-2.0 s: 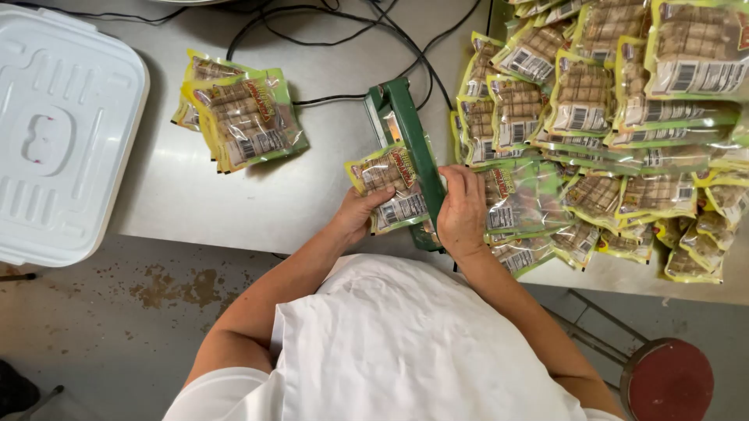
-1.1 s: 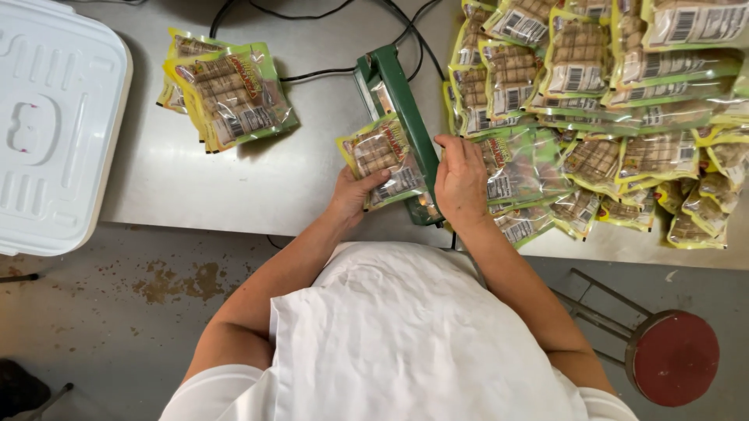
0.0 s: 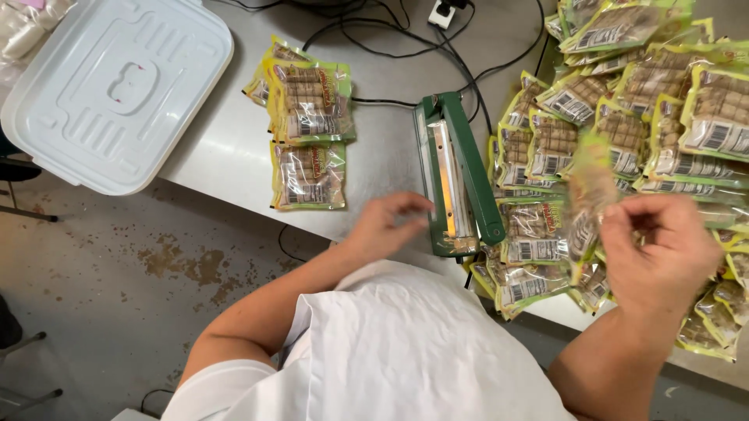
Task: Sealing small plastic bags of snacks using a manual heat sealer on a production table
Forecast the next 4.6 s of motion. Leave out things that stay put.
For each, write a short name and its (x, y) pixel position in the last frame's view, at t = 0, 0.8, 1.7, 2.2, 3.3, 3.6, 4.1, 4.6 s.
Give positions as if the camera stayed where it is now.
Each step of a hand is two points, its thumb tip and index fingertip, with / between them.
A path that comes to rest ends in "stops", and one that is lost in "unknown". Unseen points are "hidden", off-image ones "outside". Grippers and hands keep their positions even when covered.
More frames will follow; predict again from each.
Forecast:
green heat sealer: (459, 175) (458, 166) (450, 157) (449, 160) (459, 173) stops
yellow-green snack bag: (589, 201) (431, 200) (429, 188) (427, 189) (317, 174) stops
yellow-green snack bag: (534, 232) (534, 232) (534, 232) (534, 232) (540, 231) (581, 236) (424, 214) (435, 196)
left hand: (425, 222)/(435, 209) (423, 218)/(417, 201) (430, 209)/(424, 193) (429, 212)/(424, 195) (318, 194)/(267, 161) (403, 225)/(404, 200) (414, 229)/(415, 213) (443, 203)/(439, 192)
right hand: (616, 200)/(624, 207) (494, 171)/(494, 165) (489, 194)/(477, 176) (489, 197)/(477, 177) (577, 249)/(579, 252) (595, 244)/(602, 240) (513, 229)/(531, 213) (496, 187)/(490, 178)

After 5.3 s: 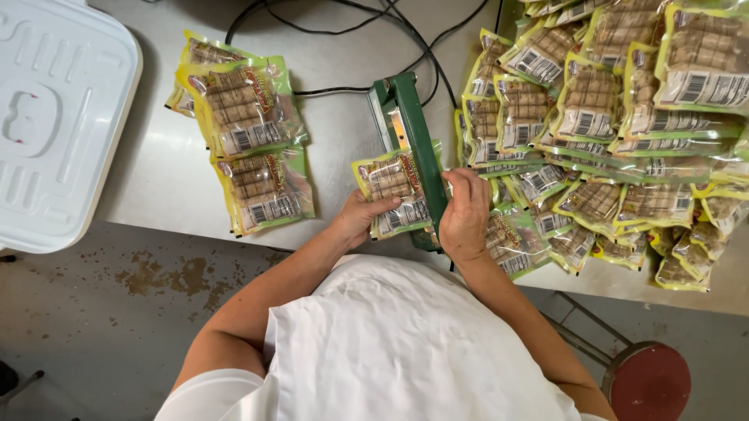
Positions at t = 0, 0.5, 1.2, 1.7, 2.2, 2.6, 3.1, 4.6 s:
green heat sealer: (412, 154) (412, 160) (422, 176) (422, 176) (422, 176) (422, 176) (412, 166) (424, 166)
yellow-green snack bag: (394, 193) (395, 194) (313, 178) (247, 165) stops
yellow-green snack bag: (515, 242) (515, 242) (515, 242) (510, 253) (458, 257) (395, 231) (391, 195) (374, 200)
left hand: (405, 199)/(400, 188) (406, 199)/(401, 190) (318, 195)/(298, 175) (302, 181)/(278, 151) (410, 276)/(428, 234) (383, 239)/(379, 220) (396, 202)/(389, 183) (369, 210)/(356, 185)
right hand: (461, 190)/(445, 172) (461, 191)/(446, 173) (542, 225)/(548, 218) (553, 249)/(552, 253) (510, 278)/(526, 279) (478, 193)/(477, 192) (457, 192)/(447, 181) (521, 199)/(519, 186)

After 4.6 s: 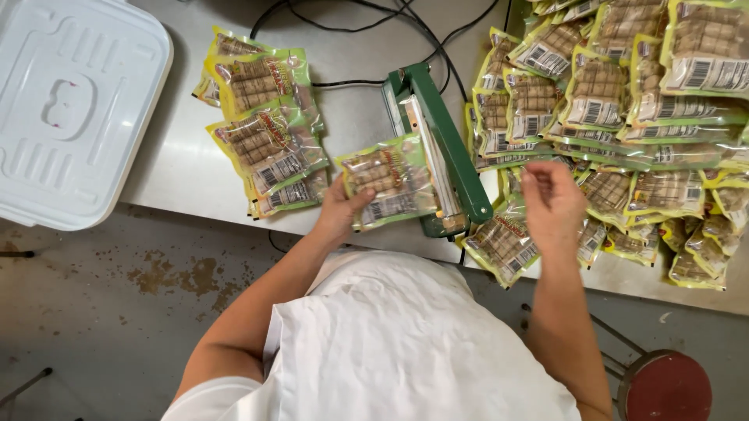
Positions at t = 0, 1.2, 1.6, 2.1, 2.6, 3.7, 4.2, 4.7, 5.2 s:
yellow-green snack bag: (386, 182) (256, 128) (256, 128) (256, 128) (256, 128) (256, 128) hidden hidden hidden
yellow-green snack bag: (503, 246) (459, 173) (408, 197) (406, 171) (407, 167) (311, 138) (265, 130) (206, 104) outside
stack of snack bags: (262, 80) (262, 80) (262, 80) (262, 80) (262, 80) (262, 80) (285, 147) (276, 152) outside
left hand: (382, 193)/(369, 169) (437, 233)/(430, 183) (398, 210)/(388, 191) (412, 185)/(399, 165) (412, 185)/(402, 164) (320, 152)/(271, 134) (272, 147)/(207, 128) (225, 117)/(218, 105) outside
right hand: (531, 178)/(528, 165) (514, 182)/(521, 191) (471, 159)/(483, 151) (468, 169)/(462, 156) (473, 168)/(458, 150) (509, 169)/(508, 158) (306, 142)/(340, 119) (247, 113)/(259, 101) outside

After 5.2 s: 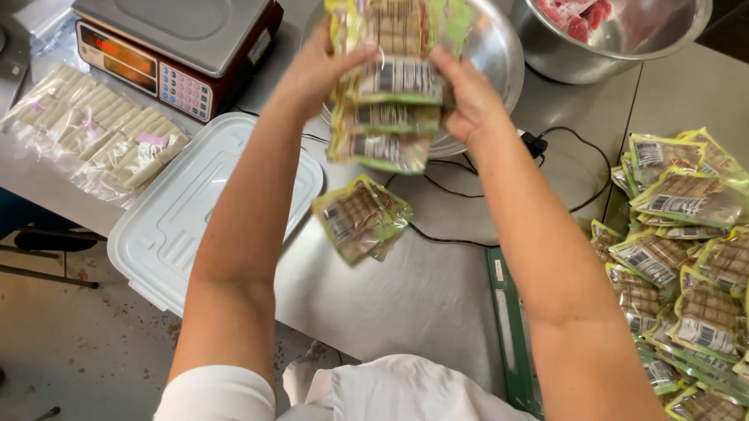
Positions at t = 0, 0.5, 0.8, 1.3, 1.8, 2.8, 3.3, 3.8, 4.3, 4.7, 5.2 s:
green heat sealer: (515, 333) (515, 333) (515, 333) (515, 333) (515, 333) (515, 333) (515, 333) (542, 332) (531, 323) stops
stack of snack bags: (389, 94) (395, 70) stops
pair of snack bags: (362, 219) (367, 226) (361, 232) (397, 125) (407, 68) hidden hidden hidden hidden hidden hidden
yellow-green snack bag: outside outside outside outside outside outside (555, 381) (515, 361) (511, 349) stops
left hand: (379, 49)/(352, 30) (362, 225)/(387, 199) (357, 232)/(383, 194) (387, 120)/(377, 90) (438, 129)/(437, 122) (485, 342)/(495, 335) (540, 393)/(539, 355) (513, 364)/(507, 342) (520, 356)/(512, 342) stops
right hand: (425, 53)/(422, 60) (504, 140)/(497, 132) (478, 188)/(471, 178) (592, 293)/(568, 271) outside outside (599, 391)/(608, 397) (586, 361)/(586, 349) (581, 365)/(577, 346) stops

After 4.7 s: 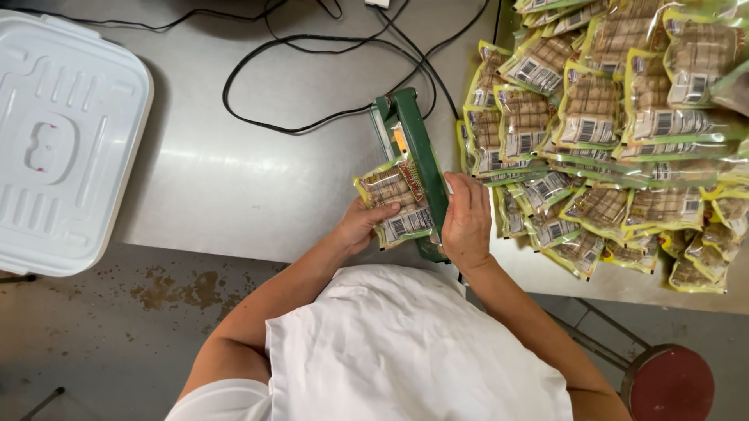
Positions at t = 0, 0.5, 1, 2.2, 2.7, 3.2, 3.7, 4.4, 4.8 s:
green heat sealer: (414, 170) (414, 170) (426, 180) (428, 170) (428, 170) (425, 179) (418, 172) (416, 170) (429, 179)
yellow-green snack bag: (396, 202) (396, 203) (388, 214) (321, 223) stops
yellow-green snack bag: (700, 61) (700, 61) (700, 61) outside (420, 260) (404, 205) (397, 203) (398, 201) (374, 200)
left hand: (405, 206)/(402, 194) (404, 209)/(401, 199) (384, 221)/(378, 211) (394, 241)/(392, 222) (396, 274)/(402, 243) (409, 218)/(398, 199) (401, 214)/(392, 196) (399, 212)/(390, 198) (368, 216)/(358, 198)
right hand: (453, 194)/(446, 173) (454, 195)/(447, 175) (475, 189)/(480, 168) outside (471, 204)/(470, 201) (459, 190)/(453, 178) (463, 196)/(450, 179) (463, 197)/(448, 179) (527, 164)/(530, 154)

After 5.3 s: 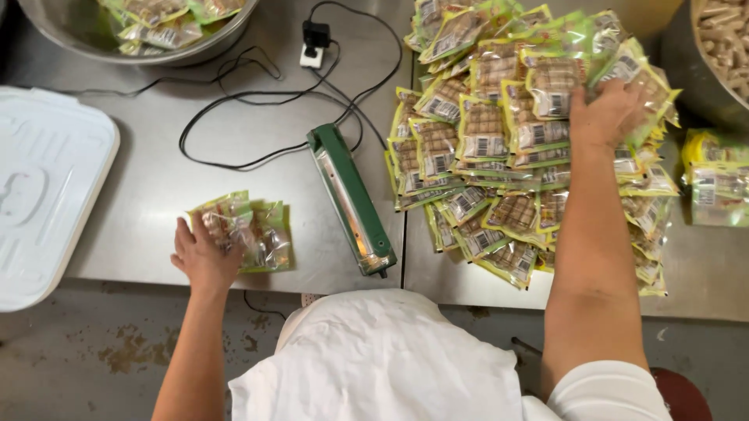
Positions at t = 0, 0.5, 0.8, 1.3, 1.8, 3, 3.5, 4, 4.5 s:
yellow-green snack bag: (222, 228) (235, 238) stops
yellow-green snack bag: (634, 84) (490, 104) (298, 231) (346, 233) (341, 235) (343, 234) (223, 210) stops
yellow-green snack bag: hidden hidden hidden (621, 104) (621, 104) (621, 104) (621, 104) (631, 83) (475, 133)
left hand: (242, 247)/(196, 212) (313, 256)/(309, 237) (274, 254)/(288, 236) (336, 244)/(335, 233) (332, 239)/(330, 231) (327, 246)/(320, 234) (225, 237)/(168, 208) (245, 247)/(232, 229) (328, 274)/(334, 260)
right hand: (577, 86)/(596, 94) (541, 79)/(541, 75) (341, 250)/(339, 247) (363, 203)/(354, 192) (373, 214)/(362, 199) (377, 206)/(368, 193) (533, 147)/(534, 140) (587, 111)/(611, 97) (506, 119)/(506, 113)

